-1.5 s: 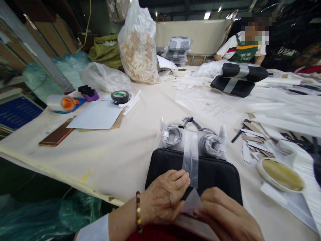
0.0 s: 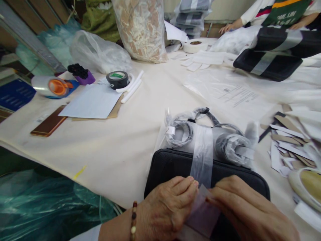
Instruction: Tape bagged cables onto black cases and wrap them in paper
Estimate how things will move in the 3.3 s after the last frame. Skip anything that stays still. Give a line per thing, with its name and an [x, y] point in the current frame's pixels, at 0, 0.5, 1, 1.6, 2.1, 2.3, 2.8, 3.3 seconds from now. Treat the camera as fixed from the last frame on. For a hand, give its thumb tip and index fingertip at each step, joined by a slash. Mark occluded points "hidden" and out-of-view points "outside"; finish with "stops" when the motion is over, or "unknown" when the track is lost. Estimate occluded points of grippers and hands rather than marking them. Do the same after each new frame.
translucent wrapping strip: [202, 182] [200, 178] [202, 175] [201, 176] [201, 175] [199, 175] stops
left hand: [190, 214]/[198, 197] [191, 207]/[193, 204] [190, 202]/[197, 200] [191, 204]/[194, 203] [193, 206]/[194, 202] [193, 204]/[196, 204] [197, 206]/[200, 200] [197, 207]/[200, 200]
right hand: [214, 200]/[205, 202] [203, 173]/[197, 180] [209, 181]/[197, 183] [210, 175]/[199, 178] [206, 175]/[196, 176] [206, 176]/[195, 176] [202, 172]/[195, 174] [204, 170]/[195, 172]

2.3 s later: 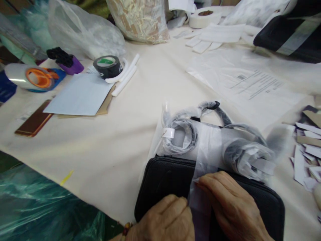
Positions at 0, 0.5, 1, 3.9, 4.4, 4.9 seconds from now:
translucent wrapping strip: [201, 187] [201, 181] [200, 183] hidden [203, 183] [204, 181]
small piece of clear tape: hidden hidden hidden outside [245, 240] [201, 179]
left hand: [193, 224]/[196, 221] [197, 223]/[200, 214] [197, 223]/[201, 214] unknown
right hand: [210, 189]/[196, 188] [205, 186]/[196, 188] [207, 182]/[196, 184] outside [271, 237]/outside [216, 175]/[209, 181]

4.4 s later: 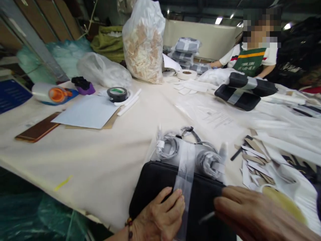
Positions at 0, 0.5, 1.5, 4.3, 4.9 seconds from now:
small piece of clear tape: [207, 218] [182, 184] hidden hidden hidden
right hand: [220, 210]/[227, 226] [192, 179]/[188, 185] [198, 180]/[185, 178] unknown

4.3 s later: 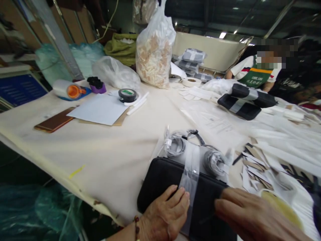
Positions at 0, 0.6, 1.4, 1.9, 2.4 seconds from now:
left hand: [184, 216]/[190, 205] [186, 214]/[190, 208] [185, 218]/[186, 211] [156, 172]/[152, 155] [163, 166]/[162, 153]

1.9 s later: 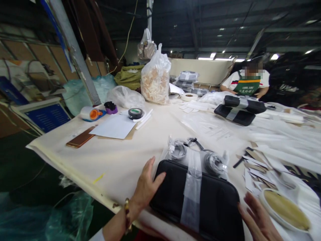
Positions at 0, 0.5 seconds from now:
left hand: [163, 174]/[159, 161] [169, 168]/[168, 160]
right hand: [241, 203]/[244, 195] [229, 201]/[224, 190]

